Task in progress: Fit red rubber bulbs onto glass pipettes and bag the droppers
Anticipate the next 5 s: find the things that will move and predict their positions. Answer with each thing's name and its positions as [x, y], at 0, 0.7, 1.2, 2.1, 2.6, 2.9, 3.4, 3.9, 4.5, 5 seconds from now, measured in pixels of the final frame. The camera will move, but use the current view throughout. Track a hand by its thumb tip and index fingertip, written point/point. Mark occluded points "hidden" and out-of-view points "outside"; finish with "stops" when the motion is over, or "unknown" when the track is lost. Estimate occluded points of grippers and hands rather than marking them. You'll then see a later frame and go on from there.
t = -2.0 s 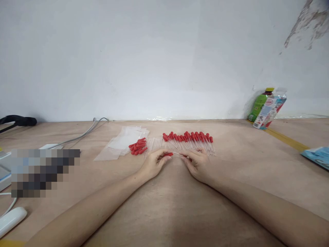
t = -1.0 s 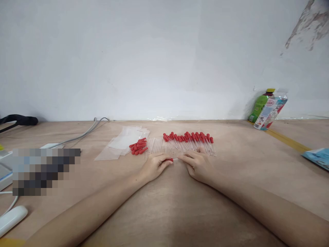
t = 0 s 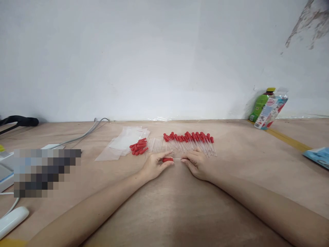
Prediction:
red rubber bulb: [168, 159] [168, 160] [170, 162] [183, 136] hidden hidden hidden hidden hidden hidden
red rubber bulb: hidden hidden hidden hidden hidden [140, 143] [138, 141] [143, 146] [146, 145] [169, 155]
clear glass pipette: hidden hidden hidden hidden hidden [168, 151] [181, 155] stops
left hand: [173, 163]/[173, 151] [172, 164]/[174, 156] [173, 164]/[173, 162] [169, 161]/[171, 153] [146, 141]/[144, 140] [145, 142]/[143, 143] [142, 138]/[142, 140] [149, 150]/[146, 146] [149, 145]/[147, 145] [171, 157]/[173, 153]
right hand: [184, 159]/[182, 162] [183, 160]/[183, 162] [182, 160]/[182, 162] [183, 139]/[185, 139] [166, 148]/[169, 150] [171, 152]/[173, 152] [185, 158]/[180, 153] [184, 158]/[179, 155] stops

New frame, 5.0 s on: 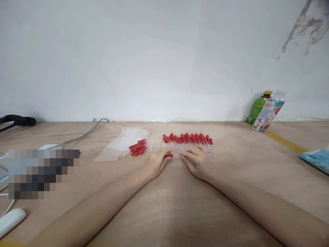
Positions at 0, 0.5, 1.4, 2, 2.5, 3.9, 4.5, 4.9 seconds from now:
red rubber bulb: [169, 156] [170, 157] [170, 158] [170, 159] [169, 159] [169, 159] [182, 137] [181, 136]
left hand: [170, 158]/[172, 154] [171, 158]/[174, 157] [172, 160]/[174, 157] [172, 162]/[175, 158] [172, 162]/[173, 155] [172, 162]/[174, 154] [171, 175]/[175, 157] [171, 170]/[173, 155]
right hand: [184, 157]/[179, 155] [181, 158]/[176, 156] [183, 159]/[179, 155] [184, 159]/[180, 160] [184, 160]/[177, 156] [180, 160]/[177, 158] [186, 140]/[183, 138] [180, 142]/[179, 142]

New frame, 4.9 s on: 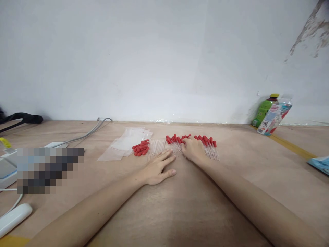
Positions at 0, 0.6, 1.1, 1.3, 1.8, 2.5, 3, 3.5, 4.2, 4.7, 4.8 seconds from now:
red rubber bulb: hidden hidden [143, 144] [142, 145] [142, 142] [143, 145] [168, 156] [169, 157] [172, 164] [170, 158] [170, 159]
clear glass pipette: hidden hidden [170, 146] [181, 150] [190, 155] [189, 155] [181, 157] [180, 159] [181, 163] [182, 159] [182, 159]
left hand: [174, 172]/[177, 156] [145, 144]/[145, 139] [144, 146]/[146, 140] [143, 146]/[145, 143] [142, 143]/[145, 140] [149, 142]/[149, 141] [174, 160]/[174, 156] [174, 160]/[174, 157] [175, 165]/[177, 165] [174, 161]/[175, 156] [174, 161]/[175, 156]
right hand: [183, 143]/[182, 144] [166, 146]/[168, 147] [175, 150]/[176, 149] [185, 152]/[186, 154] [193, 157]/[189, 155] [193, 156]/[189, 156] [186, 159]/[183, 159] [186, 161]/[183, 162] [187, 161]/[183, 163] [187, 160]/[183, 159] [187, 160]/[182, 159]

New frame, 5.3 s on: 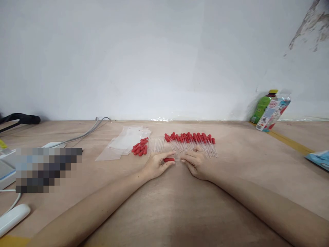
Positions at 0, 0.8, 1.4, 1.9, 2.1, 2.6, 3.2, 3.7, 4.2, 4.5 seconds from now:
red rubber bulb: [169, 160] [170, 158] [172, 157] [190, 136] [189, 137] hidden hidden hidden hidden hidden
red rubber bulb: hidden hidden hidden hidden hidden hidden [142, 143] [152, 151] [165, 161] [167, 158]
clear glass pipette: hidden hidden hidden hidden hidden hidden hidden [190, 153] [186, 157] [183, 159]
left hand: [174, 163]/[176, 152] [173, 162]/[174, 159] [172, 161]/[174, 154] [170, 161]/[175, 159] [171, 161]/[175, 159] [141, 143]/[143, 138] [140, 146]/[145, 138] [145, 144]/[149, 134] [169, 163]/[171, 155] [169, 159]/[173, 156]
right hand: [184, 160]/[180, 161] [183, 160]/[178, 158] [184, 157]/[183, 158] [189, 137]/[192, 143] [184, 137]/[189, 142] [163, 142]/[167, 145] [169, 145]/[171, 146] [194, 154]/[192, 153] [192, 159]/[188, 157] [188, 161]/[185, 160]

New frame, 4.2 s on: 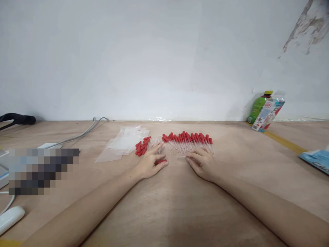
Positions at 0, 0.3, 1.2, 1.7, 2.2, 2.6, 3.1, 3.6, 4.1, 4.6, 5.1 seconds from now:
red rubber bulb: [162, 161] [165, 159] [169, 161] [169, 161] [167, 161] [168, 162] [167, 163] [167, 163] [195, 136] [181, 137] [173, 138]
clear glass pipette: [184, 157] [181, 159] [179, 161] [179, 161] [179, 162] [178, 162] [178, 163] [178, 163] hidden hidden hidden
left hand: [167, 163]/[168, 155] [166, 159]/[171, 156] [171, 163]/[175, 163] [171, 163]/[174, 160] [171, 163]/[173, 163] [172, 165]/[173, 164] [172, 166]/[173, 166] [172, 166]/[173, 165] [171, 165]/[175, 157] [172, 166]/[176, 156] [170, 163]/[172, 157]
right hand: [190, 159]/[186, 157] [186, 161]/[183, 160] [183, 163]/[180, 163] [182, 163]/[181, 165] [182, 162]/[180, 164] [181, 163]/[182, 166] [180, 163]/[182, 168] [178, 163]/[180, 168] [193, 141]/[194, 147] [179, 138]/[184, 142] [171, 142]/[176, 143]

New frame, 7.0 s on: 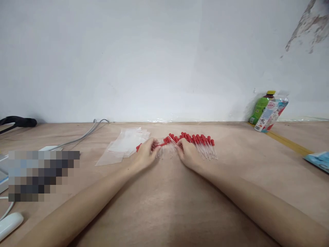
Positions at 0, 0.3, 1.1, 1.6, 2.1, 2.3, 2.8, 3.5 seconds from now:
red rubber bulb: [156, 145] [168, 160] [169, 165] [170, 166] [170, 166] [168, 163] [168, 164] [167, 165]
clear glass pipette: [174, 142] [188, 155] [181, 166] stops
left hand: [159, 145]/[160, 143] [169, 162]/[171, 162] [171, 166]/[174, 167] [171, 167]/[174, 168] [173, 168]/[175, 168] [172, 167]/[173, 160] [173, 167]/[174, 167] [174, 168]/[174, 166]
right hand: [178, 146]/[177, 145] [193, 159]/[189, 158] [186, 167]/[183, 168] [186, 167]/[182, 167] [185, 167]/[185, 170] [185, 167]/[183, 165] [185, 165]/[183, 166] [183, 164]/[182, 167]

